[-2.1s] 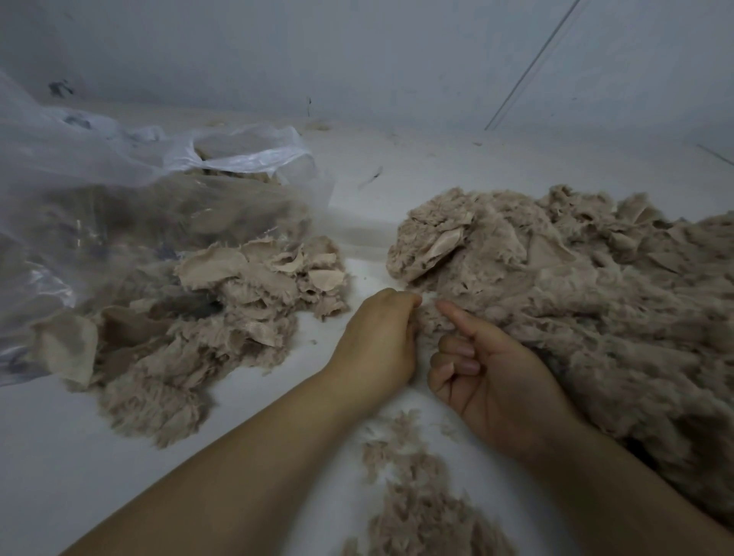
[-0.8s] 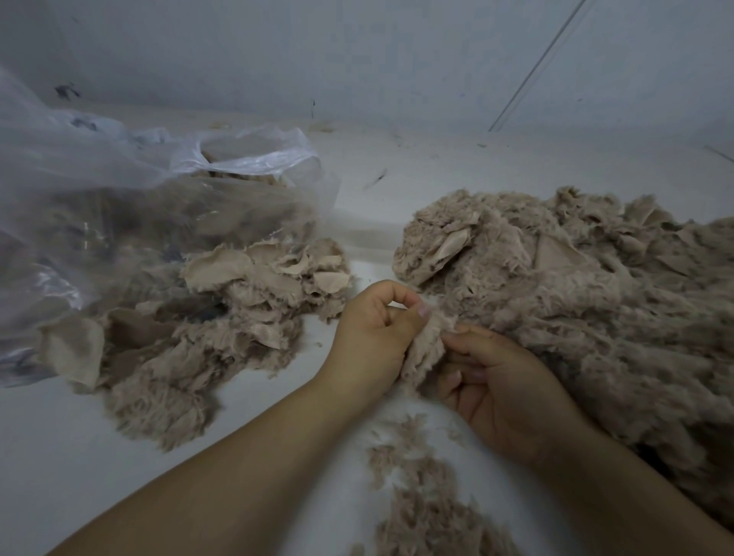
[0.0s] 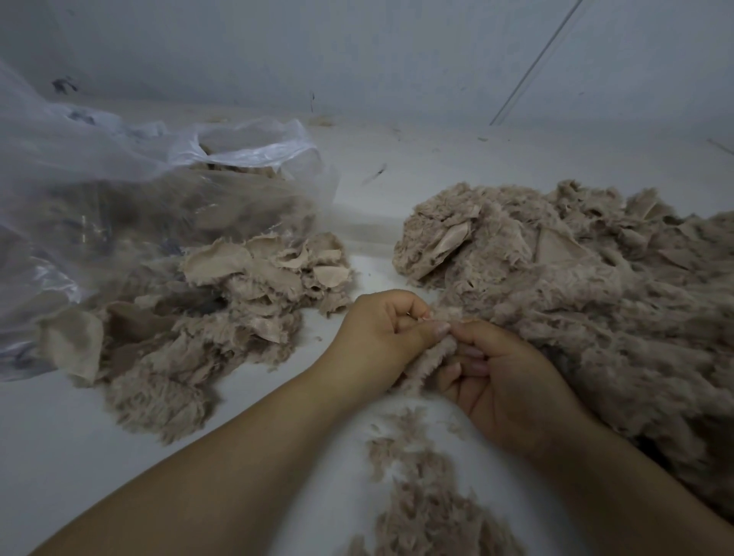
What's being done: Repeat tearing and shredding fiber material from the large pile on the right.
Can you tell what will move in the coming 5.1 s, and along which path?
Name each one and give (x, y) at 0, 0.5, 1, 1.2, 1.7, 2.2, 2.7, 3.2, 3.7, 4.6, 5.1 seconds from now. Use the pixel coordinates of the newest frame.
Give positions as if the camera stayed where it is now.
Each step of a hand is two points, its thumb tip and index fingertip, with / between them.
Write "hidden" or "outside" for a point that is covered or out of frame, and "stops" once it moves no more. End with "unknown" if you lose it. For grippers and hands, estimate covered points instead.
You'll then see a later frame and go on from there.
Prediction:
narrow beige furry fabric scrap: (430, 355) (428, 352) (426, 316) (428, 303) (366, 298) (362, 293) stops
small beige furry fabric scrap: hidden hidden hidden hidden hidden hidden hidden (445, 318) (442, 323) (442, 328) (430, 327)
left hand: (441, 324)/(431, 332) (426, 309)/(429, 331) (414, 288)/(408, 297) (412, 278)/(408, 298) (341, 262)/(356, 283) (432, 329)/(441, 303) (438, 332)/(438, 299) (440, 404)/(440, 417) (438, 345)/(461, 299) (430, 322)/(432, 319) (415, 325)/(425, 314)
right hand: (444, 322)/(434, 322) (449, 316)/(436, 325) (441, 310)/(436, 321) (426, 333)/(415, 338) (424, 363)/(395, 343) (465, 309)/(454, 328) (473, 301)/(438, 291) (484, 301)/(448, 288) (491, 300)/(451, 289) (478, 303)/(472, 309) (481, 302)/(490, 325)

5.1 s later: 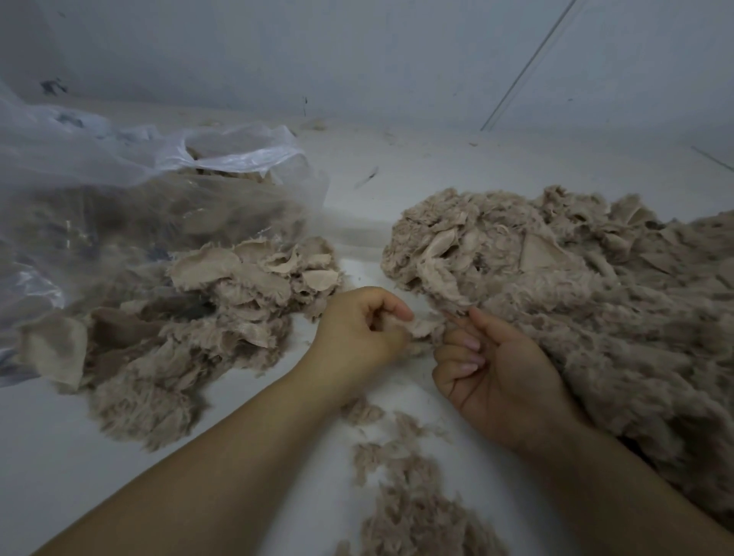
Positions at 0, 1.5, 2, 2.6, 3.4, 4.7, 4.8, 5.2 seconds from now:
small beige furry fabric scrap: (417, 331) (424, 318) (445, 341) (408, 337) (404, 330) (423, 320) (406, 309) (391, 303)
left hand: (403, 329)/(413, 318) (418, 311)/(418, 307) (462, 395)/(432, 401) (409, 294)/(403, 344) (397, 295)/(402, 327) (406, 294)/(411, 308) (388, 290)/(396, 304) (378, 294)/(388, 301)
right hand: (468, 307)/(476, 329) (438, 319)/(449, 327) (440, 326)/(442, 351) (431, 327)/(443, 333) (438, 321)/(433, 334) (407, 351)/(393, 343) (405, 367)/(418, 367) (436, 332)/(440, 348)

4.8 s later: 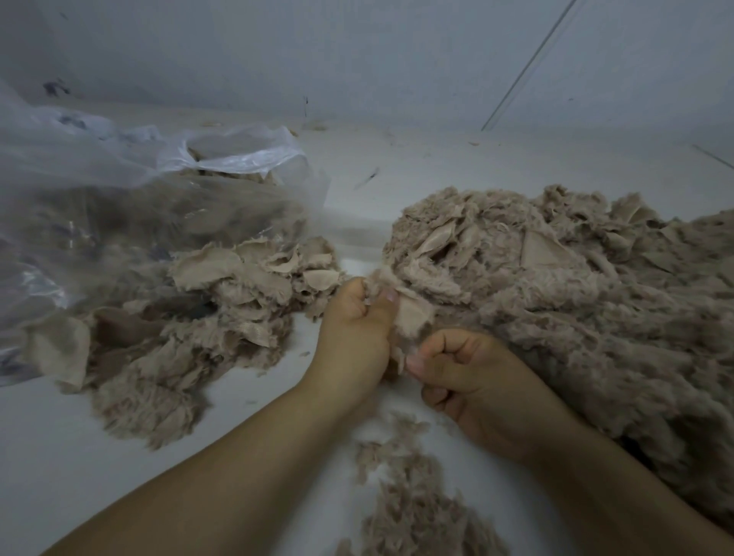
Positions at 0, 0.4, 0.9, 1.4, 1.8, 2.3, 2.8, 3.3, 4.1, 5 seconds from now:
small beige furry fabric scrap: (407, 308) (392, 303) (426, 317) (437, 331) (279, 267) stops
oval beige furry fabric scrap: hidden hidden hidden hidden (439, 326) (434, 325) (393, 303) (428, 315) (456, 371) (420, 327)
left hand: (389, 290)/(397, 304) (380, 293)/(389, 300) (416, 310)/(417, 325) (423, 301)/(421, 334) (356, 291)/(359, 288) (424, 328)/(432, 334) (371, 283)/(378, 304) (426, 328)/(422, 296) (444, 359)/(462, 364) (416, 295)/(421, 320)
right hand: (407, 366)/(419, 366) (437, 332)/(441, 347) (457, 303)/(444, 321) (445, 310)/(412, 322) (472, 300)/(466, 326) (474, 296)/(441, 303) (473, 300)/(439, 303) (438, 313)/(415, 304) (487, 297)/(417, 307) (444, 302)/(396, 314)

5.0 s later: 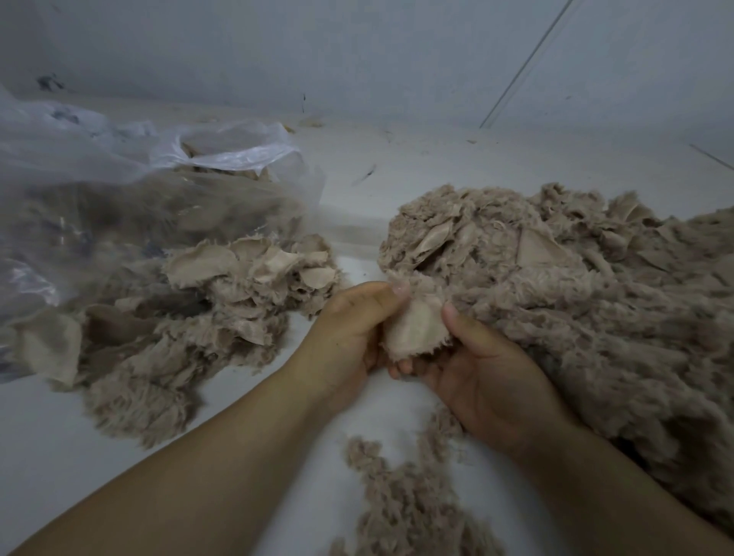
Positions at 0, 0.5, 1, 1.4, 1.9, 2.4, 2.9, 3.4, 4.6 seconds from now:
oval beige furry fabric scrap: (415, 326) (428, 324) (412, 303) (380, 289) (313, 302) stops
rounded beige furry fabric scrap: hidden hidden hidden hidden (420, 289) (405, 296) (435, 311) (412, 285) (413, 324)
left hand: (411, 293)/(416, 318) (424, 314)/(412, 329) (403, 290)/(402, 307) (364, 280)/(360, 292) (394, 319)/(406, 314) (406, 321)/(410, 320) (412, 315)/(419, 317) (374, 288)/(388, 287) (422, 311)/(410, 319)
right hand: (440, 300)/(392, 312) (448, 293)/(392, 312) (435, 307)/(398, 306) (431, 330)/(415, 323) (455, 310)/(464, 332) (460, 303)/(418, 294) (448, 301)/(406, 303) (452, 301)/(412, 298) (433, 318)/(402, 311)

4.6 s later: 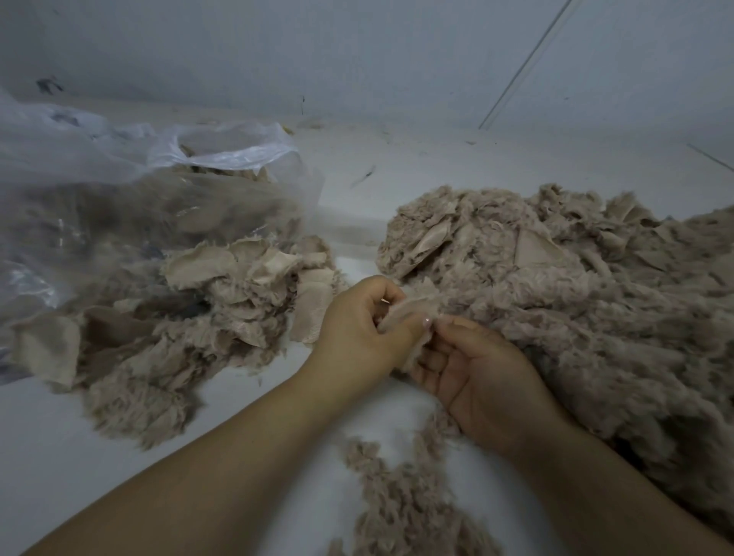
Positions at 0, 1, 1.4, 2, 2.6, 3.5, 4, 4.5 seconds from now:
rounded beige furry fabric scrap: (411, 324) (389, 332) (390, 324) (423, 334) (417, 338) (382, 301) (305, 301) (305, 301)
left hand: (420, 311)/(408, 320) (328, 269)/(326, 283) (395, 316)/(378, 317) (415, 301)/(414, 317) (417, 301)/(414, 333) (352, 270)/(338, 299) (414, 326)/(425, 321) (416, 327)/(415, 320)
right hand: (431, 319)/(400, 312) (421, 333)/(422, 317) (445, 317)/(416, 300) (443, 307)/(406, 301) (428, 313)/(397, 322) (431, 326)/(429, 330) (453, 309)/(451, 325) (456, 304)/(425, 299)

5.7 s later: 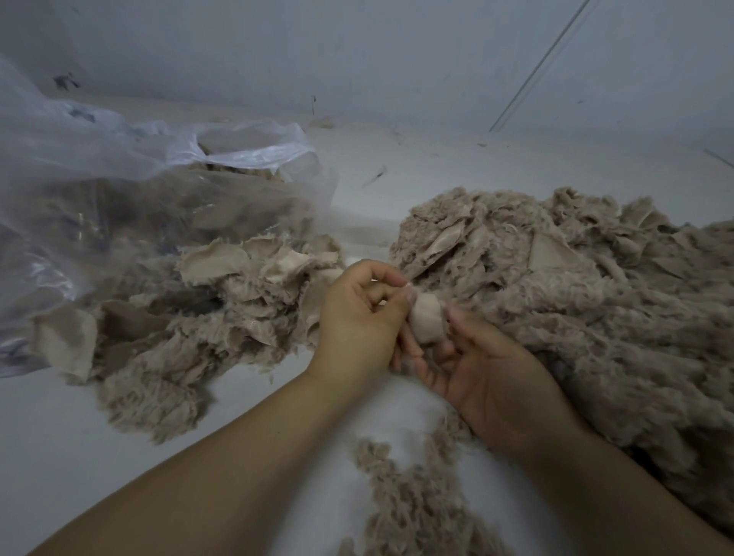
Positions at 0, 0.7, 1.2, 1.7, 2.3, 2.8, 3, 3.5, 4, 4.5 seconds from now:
squarish beige furry fabric scrap: (427, 318) (416, 317) (417, 311) (422, 298) (431, 320) (331, 289) stops
ragged beige furry fabric scrap: hidden hidden hidden hidden hidden (432, 316) (425, 322) (425, 315) (437, 315) (435, 342)
left hand: (405, 293)/(399, 290) (413, 295)/(408, 289) (407, 288)/(398, 285) (414, 302)/(409, 276) (429, 303)/(420, 293) (392, 320)/(411, 294) (400, 327)/(433, 299) (401, 294)/(403, 301) (416, 289)/(411, 316) (419, 295)/(405, 312)
right hand: (445, 308)/(412, 303) (429, 326)/(413, 326) (425, 333)/(416, 342) (440, 317)/(418, 328) (448, 314)/(425, 313) (457, 305)/(436, 292) (454, 307)/(425, 302) (442, 316)/(437, 315) (440, 320)/(442, 318) (436, 332)/(415, 311)

